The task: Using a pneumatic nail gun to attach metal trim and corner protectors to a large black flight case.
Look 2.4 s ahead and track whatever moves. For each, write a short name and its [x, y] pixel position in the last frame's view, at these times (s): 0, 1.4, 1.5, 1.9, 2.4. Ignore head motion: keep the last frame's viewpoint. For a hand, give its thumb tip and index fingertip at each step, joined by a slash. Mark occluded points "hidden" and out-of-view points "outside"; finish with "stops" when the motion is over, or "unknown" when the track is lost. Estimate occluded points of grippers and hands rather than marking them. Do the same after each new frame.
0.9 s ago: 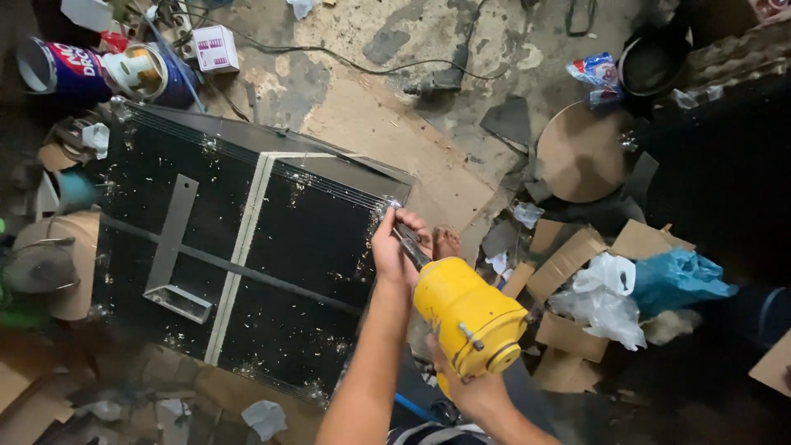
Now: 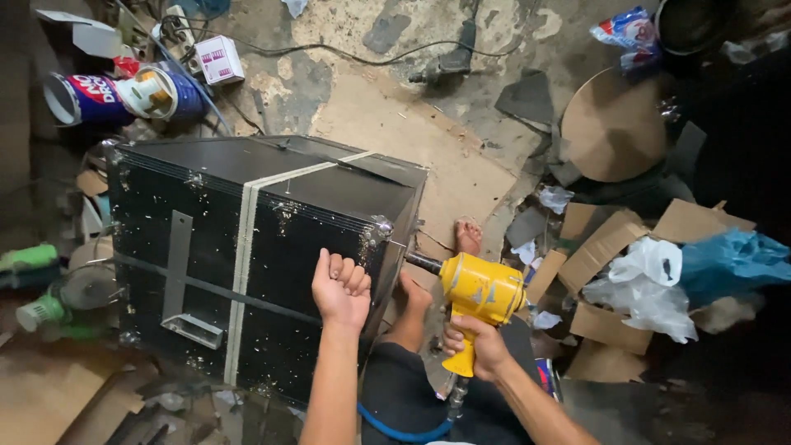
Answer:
yellow pneumatic rivet gun: [480, 290] [467, 273] [466, 268] [463, 304] [389, 352]
left hand: [325, 250]/[334, 279] [326, 245]/[337, 273] [326, 245]/[337, 271] [330, 246]/[341, 257] [313, 260]/[322, 275]
right hand: [456, 318]/[450, 319] [440, 304]/[437, 306] [439, 303]/[438, 305] [429, 344]/[429, 337] [384, 393]/[387, 355]

